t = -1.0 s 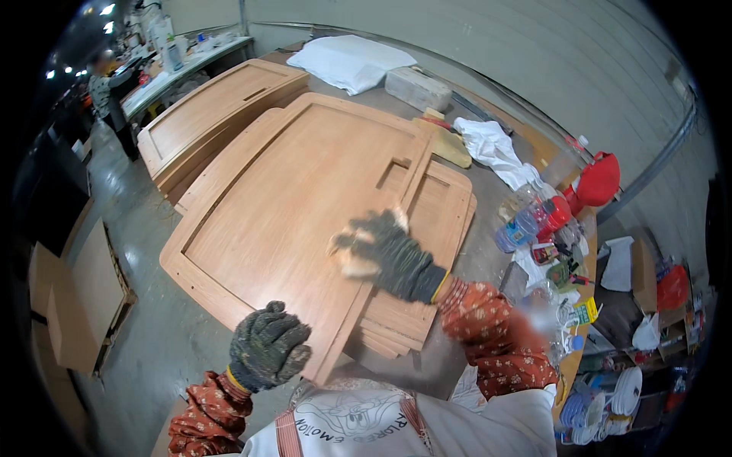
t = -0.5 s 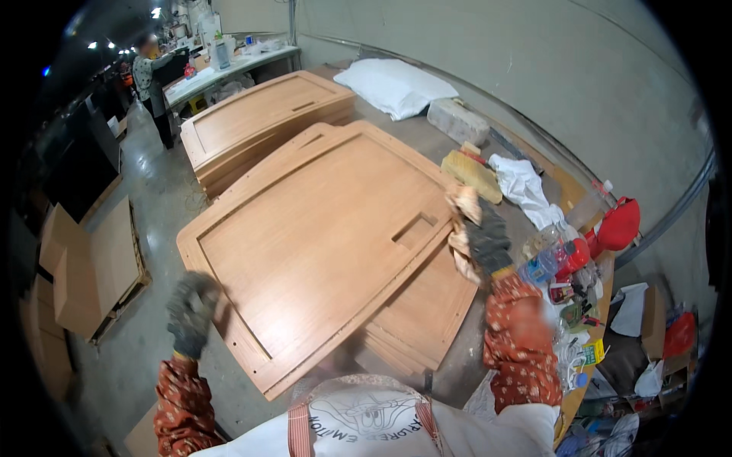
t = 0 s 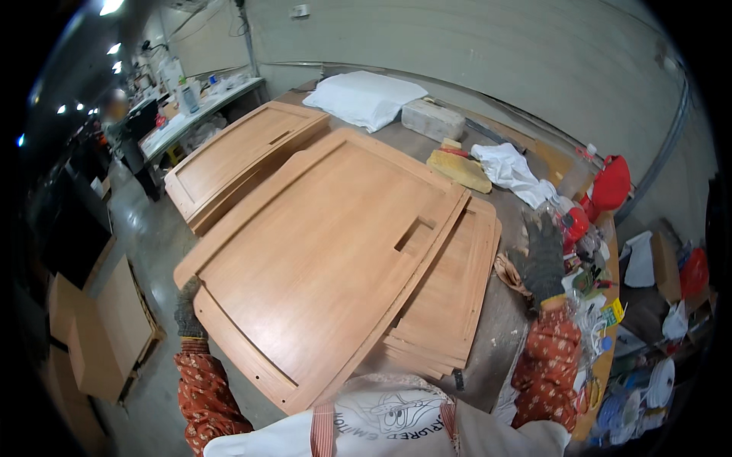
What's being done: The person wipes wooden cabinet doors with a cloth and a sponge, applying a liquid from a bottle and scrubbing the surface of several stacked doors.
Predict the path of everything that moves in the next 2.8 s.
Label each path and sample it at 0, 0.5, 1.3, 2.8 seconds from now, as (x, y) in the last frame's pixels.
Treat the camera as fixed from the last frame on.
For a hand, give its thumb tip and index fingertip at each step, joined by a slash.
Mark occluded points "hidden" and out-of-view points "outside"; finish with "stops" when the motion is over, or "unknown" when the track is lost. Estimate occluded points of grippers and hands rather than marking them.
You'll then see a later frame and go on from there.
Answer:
wooden cabinet door with handle slot: (326, 242) (307, 153) (364, 254) (354, 252)
left hand: (190, 285)/(195, 276) (130, 182)/(120, 163) (212, 309)/(204, 296) (193, 287)/(202, 278)
right hand: (510, 251)/(526, 212) (499, 128)/(527, 49) (496, 317)/(500, 289) (513, 321)/(519, 299)

